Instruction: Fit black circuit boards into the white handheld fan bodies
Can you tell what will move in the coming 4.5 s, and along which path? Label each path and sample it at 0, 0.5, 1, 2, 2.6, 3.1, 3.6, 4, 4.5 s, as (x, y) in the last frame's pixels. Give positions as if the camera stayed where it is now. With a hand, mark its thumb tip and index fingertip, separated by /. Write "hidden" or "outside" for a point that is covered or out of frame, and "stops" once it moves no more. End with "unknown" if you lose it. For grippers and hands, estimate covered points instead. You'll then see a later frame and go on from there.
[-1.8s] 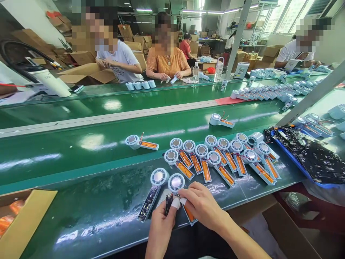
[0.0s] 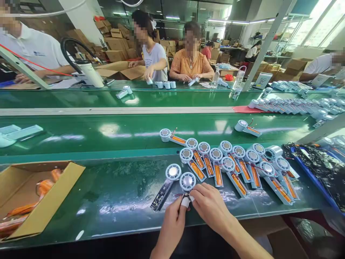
black circuit board: (185, 198) (186, 198) (184, 199) (178, 199) (176, 199) (177, 198) (178, 203) (180, 199) (175, 202)
left hand: (187, 198)/(188, 211) (187, 201)/(193, 201) unknown
right hand: (193, 196)/(192, 203) (194, 195)/(186, 197) (186, 199)/(179, 202) (189, 193)/(180, 199) (187, 195)/(183, 199) (186, 192)/(180, 195) (194, 193)/(192, 198) (189, 199)/(181, 199) (189, 199)/(180, 196)

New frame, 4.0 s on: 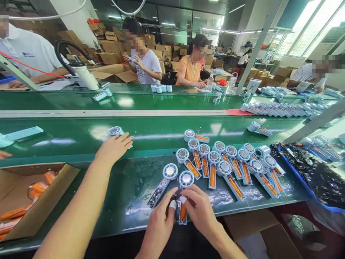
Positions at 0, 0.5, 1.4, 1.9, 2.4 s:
left hand: (170, 203)/(178, 188) (162, 211)/(178, 194) (165, 208)/(183, 194) (172, 200)/(179, 193) (176, 195)/(181, 196)
right hand: (185, 196)/(178, 196) (185, 195)/(177, 193) (188, 194)/(178, 193) (187, 194)/(177, 187) (183, 197)/(176, 198)

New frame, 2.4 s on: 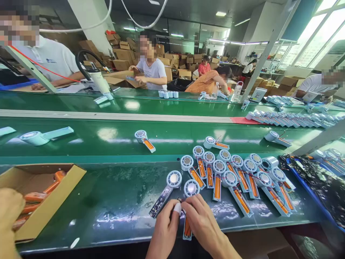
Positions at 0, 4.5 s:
pale blue handheld fan body: (190, 194) (184, 187)
left hand: (179, 206)/(184, 208) (185, 199)/(182, 189)
right hand: (187, 208)/(180, 210) (199, 196)/(198, 190)

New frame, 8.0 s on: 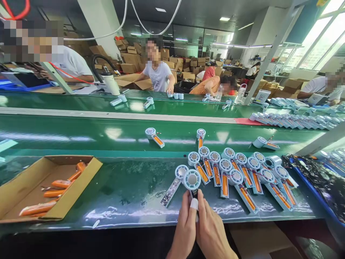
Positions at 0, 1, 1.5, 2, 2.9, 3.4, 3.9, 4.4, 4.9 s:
pale blue handheld fan body: (192, 189) (177, 145) (228, 130) (244, 135) stops
black circuit board: (195, 195) hidden hidden (243, 139) stops
pale blue fan body with circuit board: (175, 184) (168, 149) (221, 131) (236, 135) stops
pale blue handheld fan body: (201, 138) (201, 138) (201, 138) (179, 129) hidden hidden (190, 182) (182, 178) (184, 183)
black circuit board: hidden hidden hidden hidden hidden hidden (215, 203) (165, 193) (165, 190)
left hand: (189, 199)/(191, 190) (143, 189)/(152, 189) unknown
right hand: (200, 212)/(202, 191) (181, 158)/(182, 156) (218, 137)/(221, 134) (179, 137)/(182, 135) unknown

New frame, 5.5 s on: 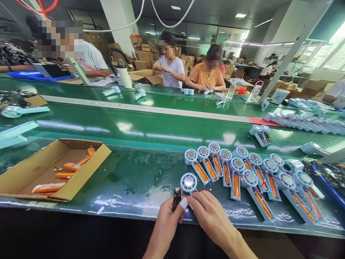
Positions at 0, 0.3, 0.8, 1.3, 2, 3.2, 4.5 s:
pale blue handheld fan body: (189, 187) (191, 187) (190, 187) (190, 188) (193, 199) (186, 201) (188, 202)
black circuit board: (177, 198) (176, 198) (183, 201) (183, 200) (180, 201) (178, 199) (173, 213)
left hand: (188, 197)/(187, 207) (181, 200)/(182, 213) (182, 208)/(186, 210) (180, 210)/(186, 206) (176, 207)/(183, 200) (177, 207)/(183, 207) (176, 214)/(180, 204)
right hand: (191, 206)/(184, 201) (189, 205)/(186, 206) (193, 201)/(188, 206) (192, 202)/(188, 205) (201, 201)/(194, 191) (185, 206)/(177, 207) (189, 203)/(181, 203)

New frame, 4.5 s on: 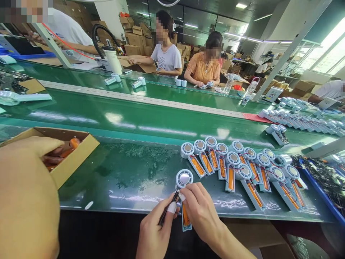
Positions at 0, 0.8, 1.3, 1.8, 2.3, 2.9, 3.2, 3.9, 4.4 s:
black circuit board: (169, 206) (170, 200) (177, 194) (170, 205) (177, 198) (178, 197) (177, 197) (197, 220) (210, 220)
left hand: (173, 206)/(176, 196) (168, 205)/(172, 190) (164, 211)/(179, 192) (170, 207)/(176, 199) (173, 209)/(177, 199) (172, 208)/(179, 198) (173, 204)/(180, 197) (182, 199)/(189, 192) (190, 201)/(187, 192)
right hand: (186, 195)/(177, 195) (195, 203)/(183, 200) (184, 194)/(181, 194) (188, 197)/(181, 199) (186, 199)/(179, 202) (187, 195)/(179, 196) (185, 193)/(175, 196) (185, 228)/(184, 224) (200, 203)/(202, 197)

